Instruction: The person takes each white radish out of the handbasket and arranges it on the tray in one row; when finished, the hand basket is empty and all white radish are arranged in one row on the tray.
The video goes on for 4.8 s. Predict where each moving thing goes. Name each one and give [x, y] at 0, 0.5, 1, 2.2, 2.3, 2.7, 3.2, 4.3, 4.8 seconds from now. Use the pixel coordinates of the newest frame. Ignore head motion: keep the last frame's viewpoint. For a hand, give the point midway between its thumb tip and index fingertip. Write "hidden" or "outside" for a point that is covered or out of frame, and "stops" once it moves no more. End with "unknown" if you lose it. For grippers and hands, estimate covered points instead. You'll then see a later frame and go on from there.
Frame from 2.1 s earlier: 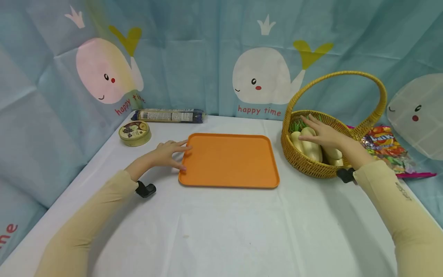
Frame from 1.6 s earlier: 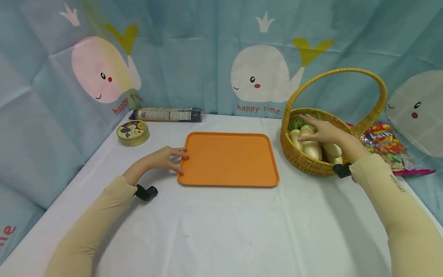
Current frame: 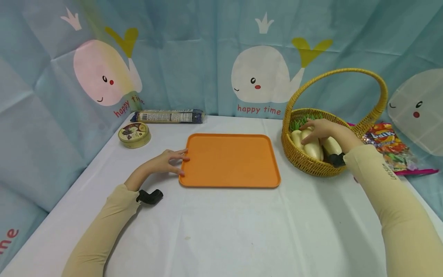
white radish: [311, 144] [309, 142] [311, 137] [307, 144] [308, 147] [297, 152] [262, 150] [201, 155] [194, 157]
right hand: [298, 136] [299, 133] [301, 126] [301, 131] [300, 134] [289, 143] [250, 141] [190, 144] [182, 147]

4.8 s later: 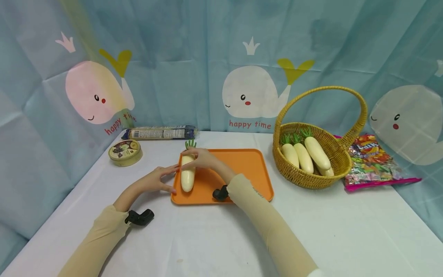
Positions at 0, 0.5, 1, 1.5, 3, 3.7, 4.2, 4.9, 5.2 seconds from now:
right hand: [175, 162] [174, 167] [170, 170] [171, 168] [217, 145] [284, 134] [302, 130] [303, 135] [303, 139]

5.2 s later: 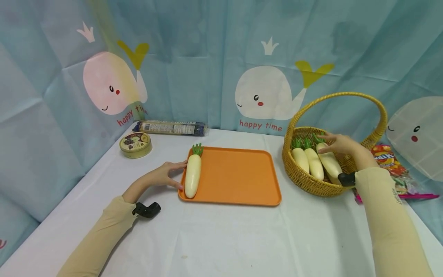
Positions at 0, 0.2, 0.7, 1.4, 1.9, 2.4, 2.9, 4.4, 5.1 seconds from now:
white radish: [330, 160] [330, 160] [330, 162] [329, 161] [330, 157] [331, 154] [325, 146] [314, 176] [299, 178]
right hand: [316, 144] [316, 148] [317, 151] [317, 151] [319, 147] [321, 143] [318, 136] [305, 165] [289, 168]

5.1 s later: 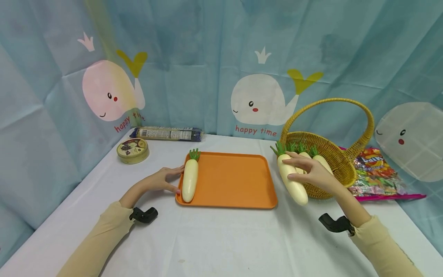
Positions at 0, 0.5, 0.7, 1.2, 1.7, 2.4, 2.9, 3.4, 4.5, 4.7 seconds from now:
white radish: [292, 179] [275, 174] [267, 171] [246, 167] [228, 170] [210, 179] [208, 182] stops
right hand: [283, 170] [266, 163] [257, 161] [237, 159] [217, 162] [198, 173] [199, 176] [196, 178] stops

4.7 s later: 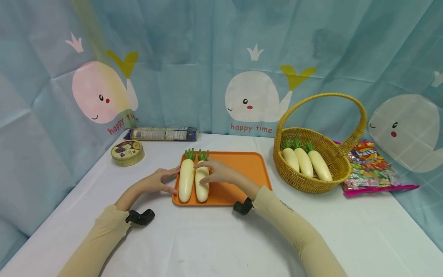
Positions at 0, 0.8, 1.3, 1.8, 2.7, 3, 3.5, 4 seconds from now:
right hand: [191, 176] [222, 152] [269, 132] [288, 125] [280, 137] [280, 142] [280, 149] [279, 154]

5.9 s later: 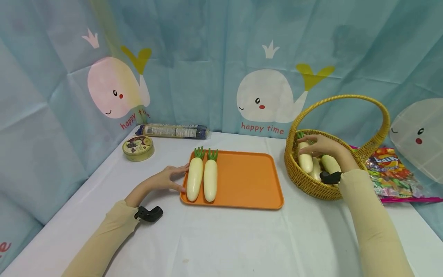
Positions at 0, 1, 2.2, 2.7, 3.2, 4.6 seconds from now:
white radish: [305, 157] [309, 157] [307, 181] [307, 185] [296, 184] [253, 169]
right hand: [296, 147] [301, 142] [298, 165] [296, 171] [284, 169] [241, 157]

